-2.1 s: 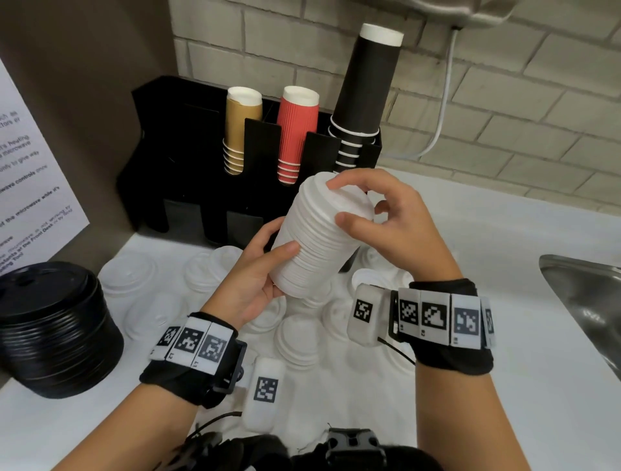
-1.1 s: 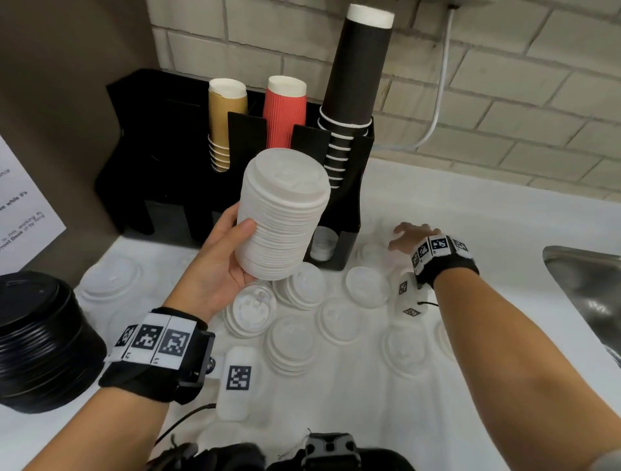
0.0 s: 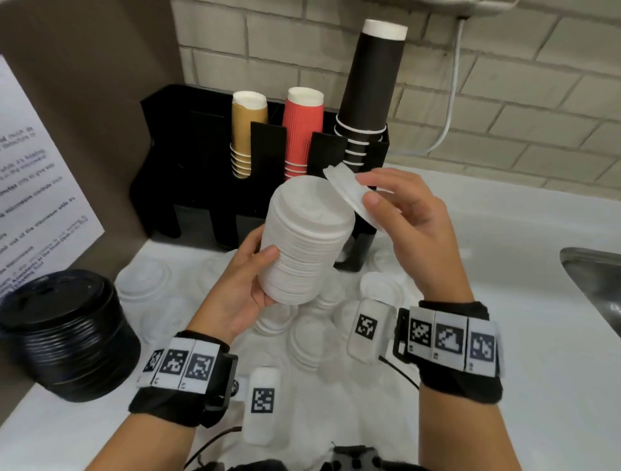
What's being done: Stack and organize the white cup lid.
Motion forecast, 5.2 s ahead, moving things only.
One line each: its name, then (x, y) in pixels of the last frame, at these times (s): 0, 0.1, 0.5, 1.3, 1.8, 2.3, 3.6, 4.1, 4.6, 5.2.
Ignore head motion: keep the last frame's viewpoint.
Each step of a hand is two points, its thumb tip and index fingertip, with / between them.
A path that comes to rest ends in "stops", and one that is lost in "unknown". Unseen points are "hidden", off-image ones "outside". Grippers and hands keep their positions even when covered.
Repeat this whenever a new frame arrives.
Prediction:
tall stack of white lids: (305, 240) (301, 244) (282, 240) (232, 167) (155, 134) (143, 126) (242, 177) (183, 222) (146, 269) (140, 264)
white cup lid: (351, 194) (332, 192) (286, 193) hidden hidden hidden hidden hidden hidden hidden
left hand: (281, 249)/(285, 224) (273, 254)/(281, 227) (252, 249)/(266, 225) (177, 172)/(208, 165) (87, 143)/(129, 136) (74, 130)/(130, 125) (199, 201)/(146, 125) (159, 183)/(182, 168) (145, 223)/(157, 232) (100, 315)/(130, 229)
right hand: (367, 195)/(359, 180) (343, 199)/(338, 183) (286, 214)/(286, 189) (245, 287)/(242, 266) (199, 377)/(165, 331) (156, 312)/(136, 275) (241, 243)/(240, 194) (202, 276)/(202, 239) (169, 316)/(150, 301) (154, 310)/(169, 289)

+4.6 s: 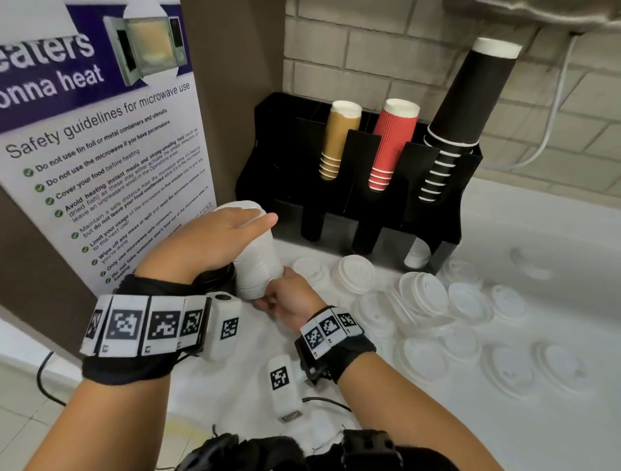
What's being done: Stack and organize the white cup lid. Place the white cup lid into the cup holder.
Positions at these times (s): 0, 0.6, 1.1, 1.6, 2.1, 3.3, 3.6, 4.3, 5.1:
tall stack of white lids: (252, 253) (243, 248) (254, 234) (234, 238) stops
short stack of small white lids: hidden hidden hidden hidden hidden (349, 230) (340, 237) (342, 243) (352, 244)
white cup lid: hidden hidden hidden hidden hidden (415, 243) (418, 228) (426, 196) (361, 244)
left hand: (274, 213)/(272, 222) (228, 286)/(249, 217) (277, 257)/(269, 203) (351, 252)/(356, 236) (341, 250)/(347, 236) (344, 229)/(342, 208) (333, 236)/(327, 205) (339, 238)/(331, 214) (343, 223)/(358, 231)
right hand: (266, 296)/(252, 280) (252, 289)/(260, 273) (304, 228)/(315, 208) (402, 222)/(410, 224) (379, 257)/(422, 271) (398, 190)/(393, 196) (410, 226)/(414, 227) (440, 196)/(445, 182) (336, 262)/(361, 228)

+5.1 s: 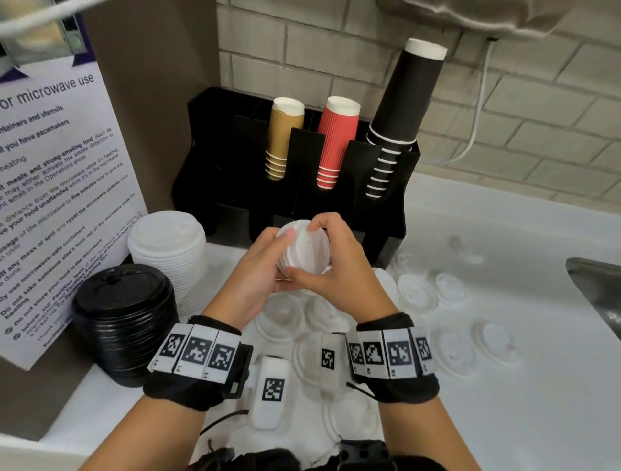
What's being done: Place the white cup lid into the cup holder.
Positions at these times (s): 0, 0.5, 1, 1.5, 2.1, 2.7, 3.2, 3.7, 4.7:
short stack of small white lids: (299, 249) (280, 251) (241, 240) (248, 246) (261, 250) (234, 235) (253, 236) (261, 246) (255, 246)
white cup lid: (278, 317) (278, 317) (269, 319) (293, 248) (273, 249) hidden hidden hidden hidden
white cup lid: hidden hidden hidden (261, 278) (256, 280) (252, 281) (288, 243) (275, 245) hidden
white cup lid: (328, 314) (328, 314) (328, 314) (328, 314) (328, 314) (328, 314) (328, 314) (317, 291) (297, 248)
left hand: (288, 227)/(305, 234) (293, 238)/(296, 222) (243, 221)/(243, 198) (251, 224)/(262, 211) (260, 218)/(275, 207) (227, 205)/(235, 195) (269, 214)/(257, 198) (264, 222)/(270, 205) (270, 225)/(257, 209)
right hand: (283, 268)/(307, 231) (266, 280)/(272, 218) (272, 343)/(264, 295) (292, 255)/(292, 222) (266, 258)/(270, 218) (258, 300)/(242, 264) (289, 243)/(286, 223) (272, 248)/(271, 220) (295, 245)/(297, 228)

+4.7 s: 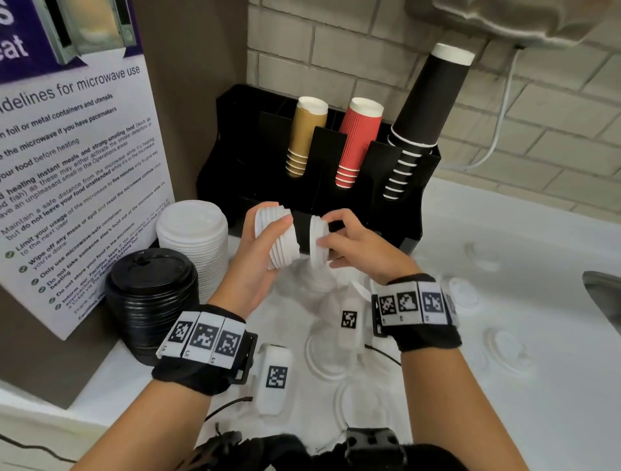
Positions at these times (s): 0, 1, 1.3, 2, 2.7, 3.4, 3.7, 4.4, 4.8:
white cup lid: (317, 242) (301, 241) hidden hidden hidden hidden hidden hidden hidden
white cup lid: (324, 272) (324, 272) (317, 269) (312, 232) (298, 239) hidden hidden hidden hidden
white cup lid: hidden hidden hidden (305, 277) (305, 277) (308, 252) (308, 244) (302, 246) hidden
left hand: (293, 217)/(281, 202) (303, 222)/(289, 205) (291, 219)/(281, 203) (289, 216)/(280, 199) (296, 222)/(291, 203) (293, 222)/(282, 201) (284, 220)/(277, 201) (296, 229)/(286, 212) (288, 233)/(277, 214)
right hand: (315, 239)/(317, 223) (312, 224)/(308, 210) (309, 272)/(317, 244) (317, 234)/(322, 214) (302, 244)/(305, 212) (300, 287)/(299, 265) (295, 256)/(301, 235) (301, 250)/(304, 219) (301, 248)/(303, 237)

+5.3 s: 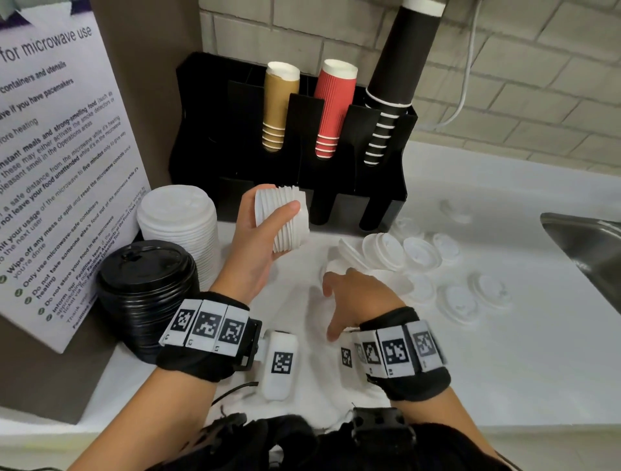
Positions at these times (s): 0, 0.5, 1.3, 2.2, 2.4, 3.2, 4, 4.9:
short stack of small white lids: (282, 219) (285, 222) (312, 224) (307, 222) (288, 221) (297, 230) (329, 251) (326, 305)
white cup lid: (336, 274) (331, 269) (342, 224) hidden hidden hidden hidden hidden
white cup lid: hidden hidden hidden (371, 258) (354, 261) (367, 260) (344, 242) hidden
left hand: (290, 204)/(276, 186) (295, 209)/(280, 187) (316, 211)/(310, 191) (320, 216)/(301, 194) (302, 210)/(286, 196) (309, 225)/(295, 201) (309, 226)/(327, 227) (326, 290)/(329, 254)
right hand: (329, 339)/(327, 292) (321, 285)/(323, 244) (333, 239)/(342, 198) (336, 229)/(329, 182) (337, 275)/(333, 249) (366, 280)/(367, 235) (337, 251)/(344, 215) (329, 329)/(320, 260)

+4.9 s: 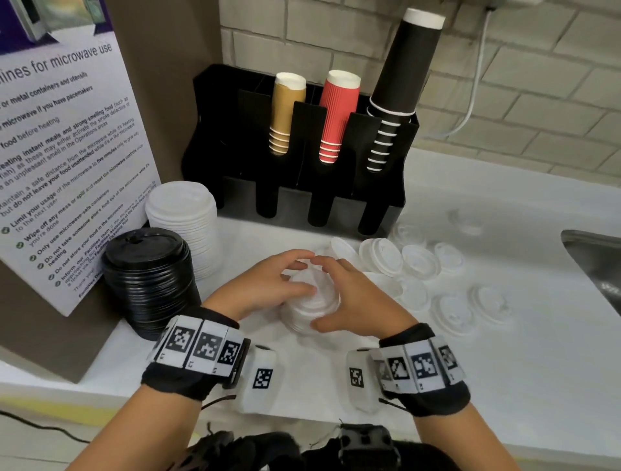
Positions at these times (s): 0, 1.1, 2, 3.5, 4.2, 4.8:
short stack of small white lids: (310, 301) (312, 303) (315, 300) (314, 295) (317, 283) (316, 286)
white cup lid: (344, 253) (347, 234) (320, 288) hidden hidden hidden
white cup lid: hidden hidden hidden (332, 229) (320, 269) hidden
left hand: (311, 287)/(318, 253) (308, 321)/(319, 273) (305, 319)/(308, 275) (317, 315)/(319, 268) (318, 304)/(308, 242) (321, 302)/(316, 254)
right hand: (311, 324)/(309, 258) (341, 244)/(339, 235) (317, 313)/(326, 267) (326, 240)/(326, 213) (311, 280)/(312, 248) (364, 297)/(374, 282)

